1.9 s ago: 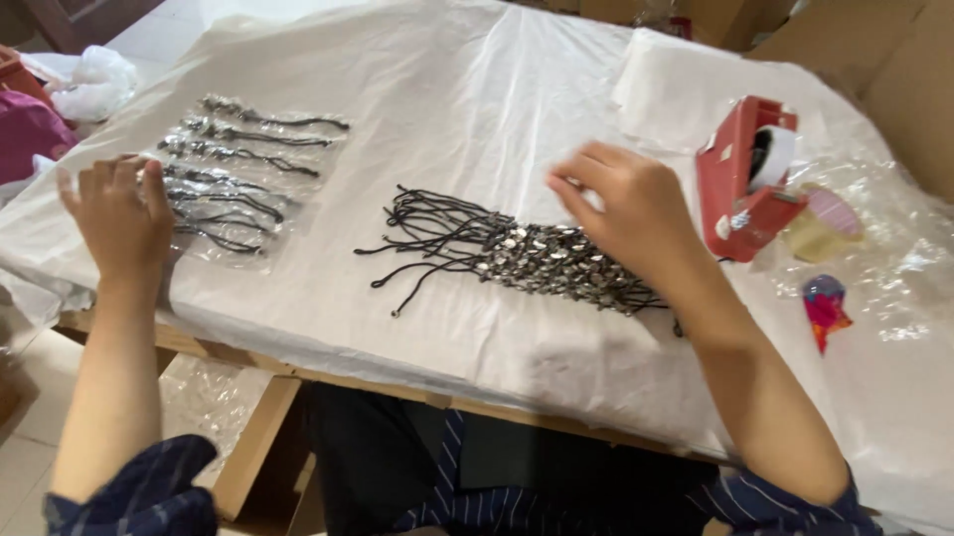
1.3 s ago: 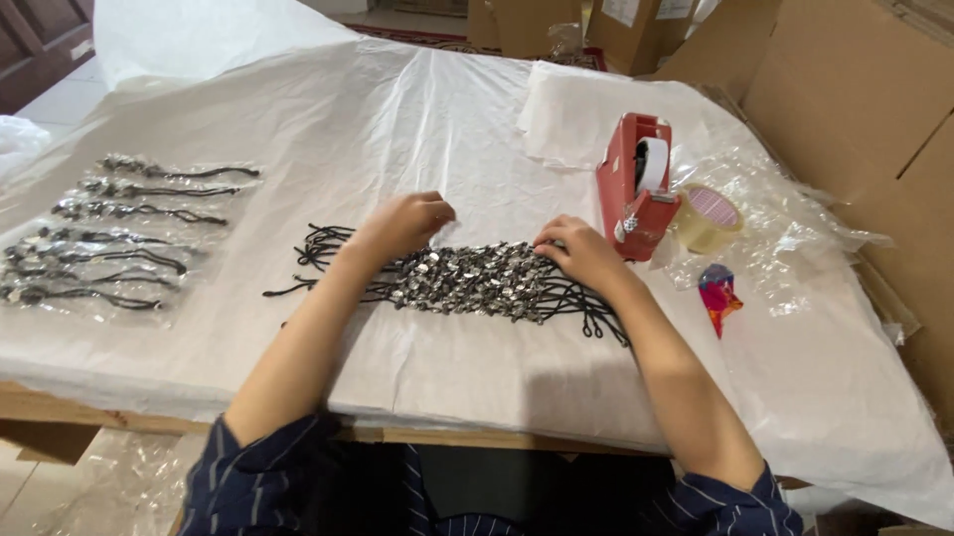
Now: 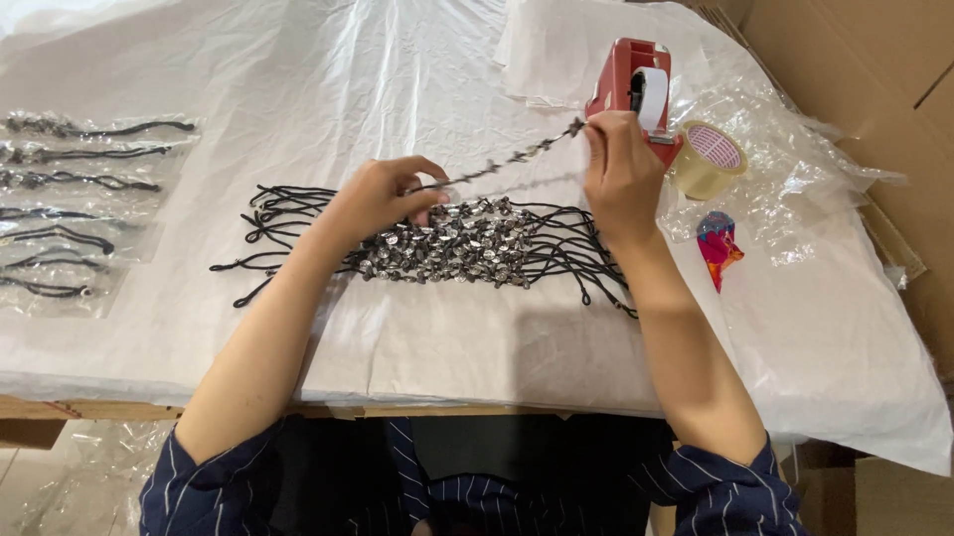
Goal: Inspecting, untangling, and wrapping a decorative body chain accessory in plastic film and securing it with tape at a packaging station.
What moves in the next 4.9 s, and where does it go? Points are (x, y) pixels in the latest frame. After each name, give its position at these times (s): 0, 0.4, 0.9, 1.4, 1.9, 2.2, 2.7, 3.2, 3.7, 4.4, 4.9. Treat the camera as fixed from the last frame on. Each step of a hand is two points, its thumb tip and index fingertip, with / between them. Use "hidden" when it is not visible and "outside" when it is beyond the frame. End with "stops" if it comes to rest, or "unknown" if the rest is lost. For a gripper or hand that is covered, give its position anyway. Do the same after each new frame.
black cord necklace with silver beads: (504, 162) (487, 148) (411, 182) (450, 182) (458, 186) (456, 186) (451, 184) (454, 185) (448, 187) (472, 189) (463, 193)
left hand: (444, 197)/(450, 182) (356, 127)/(363, 121) (260, 120)/(263, 70) (328, 105)/(347, 96) (336, 110)/(353, 99) (342, 109)/(341, 87) (342, 110)/(340, 100) (411, 151)/(427, 150) (468, 208)/(469, 196) (455, 213)/(479, 171) (471, 207)/(474, 184)
right hand: (592, 129)/(589, 128) (585, 133)/(598, 127) (543, 190)/(540, 186) (611, 114)/(610, 107) (615, 113)/(645, 101) (597, 122)/(604, 118) (562, 134)/(550, 129) (504, 176)/(490, 170) (434, 238)/(428, 226) (463, 216)/(458, 204) (474, 201)/(471, 189)

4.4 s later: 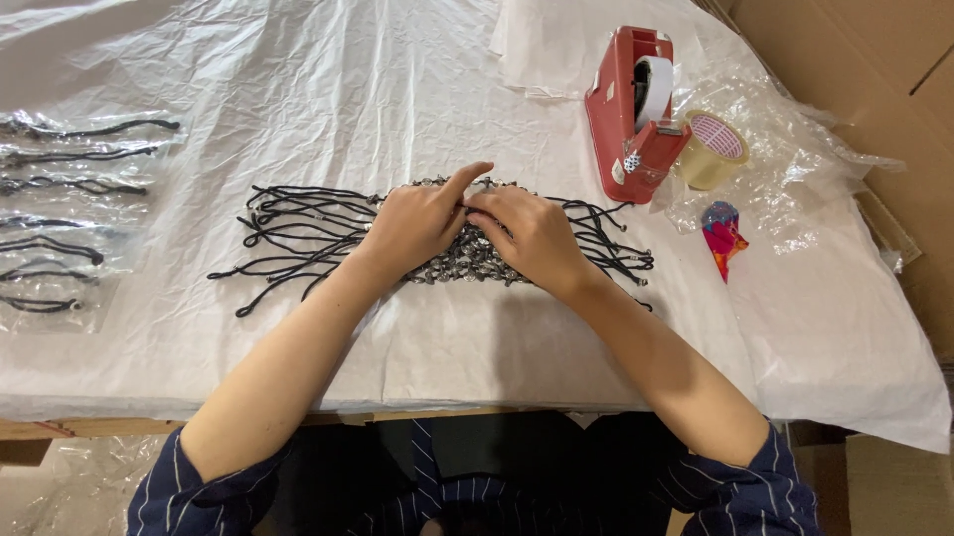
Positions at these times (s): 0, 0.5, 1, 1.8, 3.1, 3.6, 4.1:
left hand: (462, 211)/(486, 167) (481, 205)/(483, 180) (475, 195)/(476, 189) (476, 198)/(479, 192) (481, 188)/(481, 180) stops
right hand: (472, 214)/(466, 202) (484, 199)/(480, 186) (482, 200)/(478, 189) (482, 198)/(481, 190) (486, 204)/(483, 192) (482, 206)/(485, 186) (491, 191)/(487, 181)

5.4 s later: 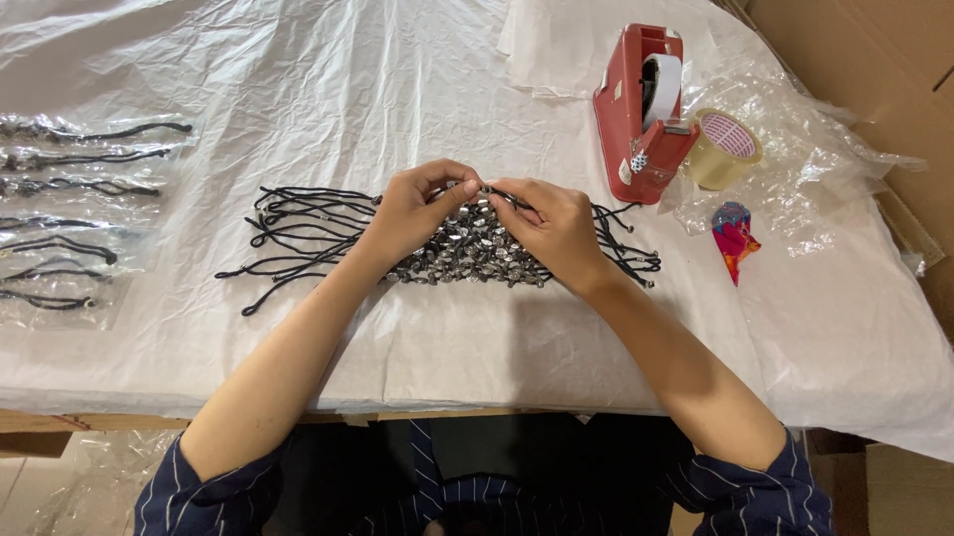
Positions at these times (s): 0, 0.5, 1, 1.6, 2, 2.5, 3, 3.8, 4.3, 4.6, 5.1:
black cord necklace with silver beads: (484, 189) (488, 193) (490, 186) (513, 168) (540, 163) (556, 152) (532, 134) (495, 130) (461, 198) (492, 207) (578, 155)
left hand: (478, 185)/(483, 183) (478, 188)/(482, 186) (492, 217)/(486, 197) (462, 172)/(455, 169) (459, 188)/(453, 188) (467, 197)/(470, 166) (429, 139)/(436, 124) (408, 122)/(415, 110) (462, 169)/(466, 160) (493, 205)/(496, 183) (462, 171)/(475, 155)
right hand: (493, 199)/(488, 185) (495, 201)/(492, 193) (514, 185)/(511, 178) (588, 139)/(582, 136) (674, 108)/(669, 107) (706, 93)/(693, 98) (667, 100)/(661, 103) (635, 113)/(632, 114) (499, 198)/(504, 154) (473, 208)/(466, 167) (564, 173)/(551, 157)

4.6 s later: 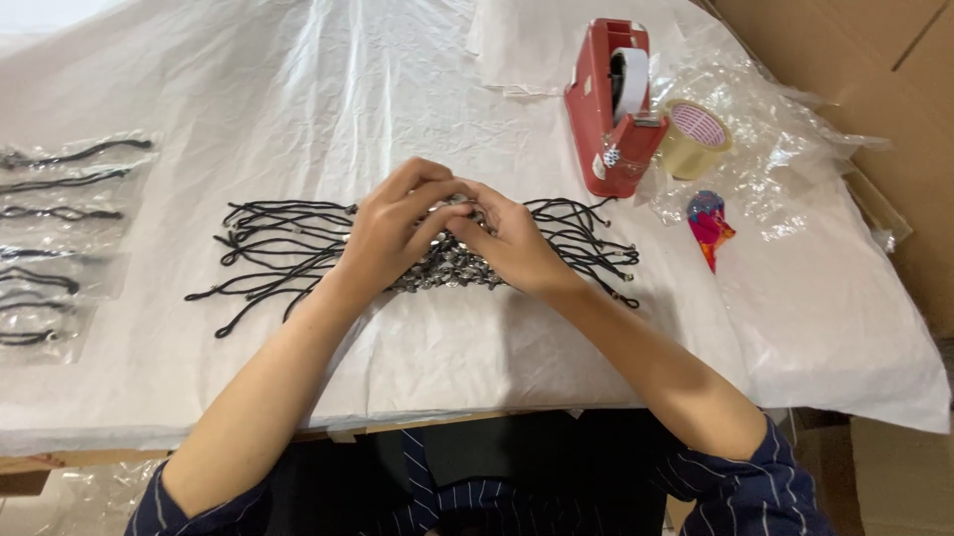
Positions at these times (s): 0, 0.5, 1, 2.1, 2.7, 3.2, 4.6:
black cord necklace with silver beads: (465, 211) (548, 154) (729, 213) (558, 188) (636, 132) (615, 145) (520, 221)
clear plastic sleeve: hidden hidden (775, 143) (532, 93) (512, 126) (398, 141) (416, 183)
left hand: (466, 209)/(467, 186) (432, 177)/(444, 160) (467, 198)/(470, 203) (455, 185)/(458, 167) (438, 172)/(446, 153) (326, 118)/(408, 117) (399, 165)/(368, 130)
right hand: (446, 213)/(437, 172) (535, 173)/(522, 158) (734, 152)/(732, 174) (540, 167)/(523, 137) (622, 114)/(621, 91) (577, 122)/(586, 128) (470, 222)/(474, 213)

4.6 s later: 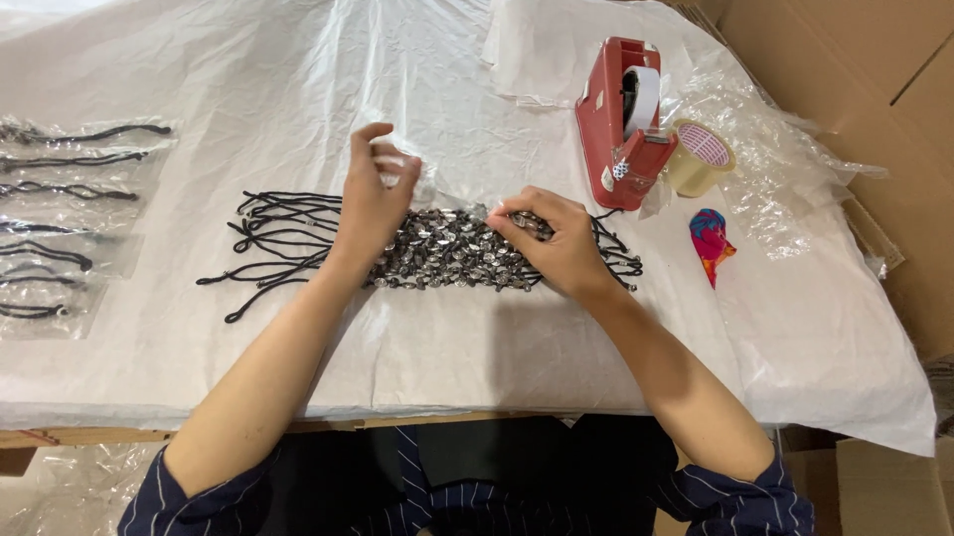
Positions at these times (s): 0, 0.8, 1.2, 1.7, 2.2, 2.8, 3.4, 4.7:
black cord necklace with silver beads: (532, 225) (570, 199) (538, 234) (548, 195) (539, 212) (543, 194) (525, 203) (506, 209)
clear plastic sleeve: (432, 182) (446, 180) (426, 170) (406, 159) (411, 169) (396, 160) (379, 166) (370, 175)
left hand: (415, 164)/(387, 128) (480, 215)/(478, 208) (470, 202)/(481, 184) (455, 184)/(453, 184) (482, 215)/(486, 198) (467, 195)/(463, 189) (465, 192)/(463, 186) (477, 206)/(476, 197)
right hand: (483, 222)/(488, 214) (528, 180)/(534, 180) (498, 218)/(497, 215) (509, 189)/(517, 161) (502, 206)/(498, 195) (526, 193)/(533, 162) (513, 199)/(508, 184) (490, 207)/(493, 194)

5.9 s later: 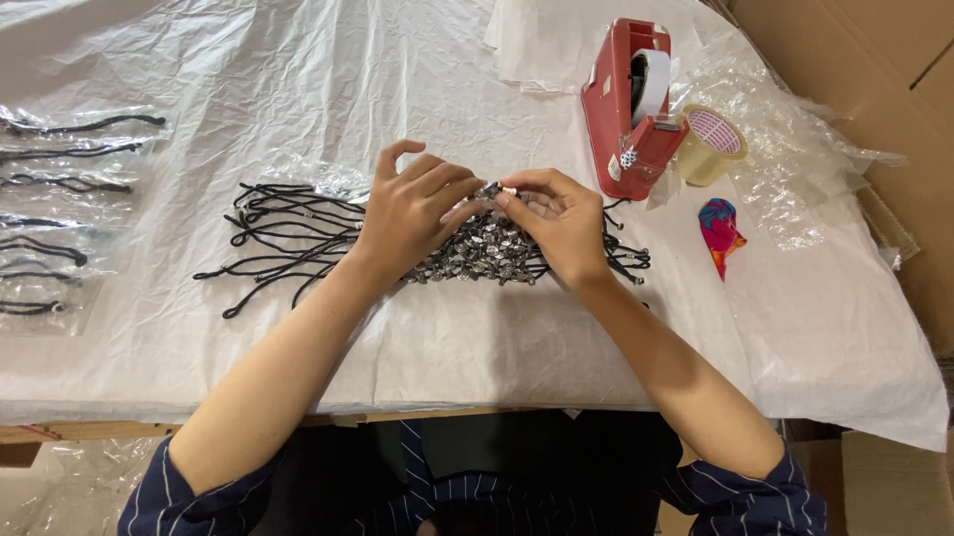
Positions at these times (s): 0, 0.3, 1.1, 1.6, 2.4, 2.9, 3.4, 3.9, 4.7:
clear plastic sleeve: (365, 176) (363, 178) (361, 169) (359, 166) (372, 174) (399, 158) (385, 171) (374, 176) (411, 194)
left hand: (489, 198)/(479, 187) (487, 202)/(479, 192) (473, 191)/(473, 180) (465, 181)/(468, 173) (483, 202)/(485, 186) (480, 201)/(482, 183) (485, 207)/(484, 187) (489, 212)/(491, 188) (493, 229)/(496, 187)
right hand: (500, 201)/(507, 181) (492, 206)/(494, 191) (484, 210)/(483, 185) (499, 200)/(504, 178) (496, 200)/(496, 187) stops

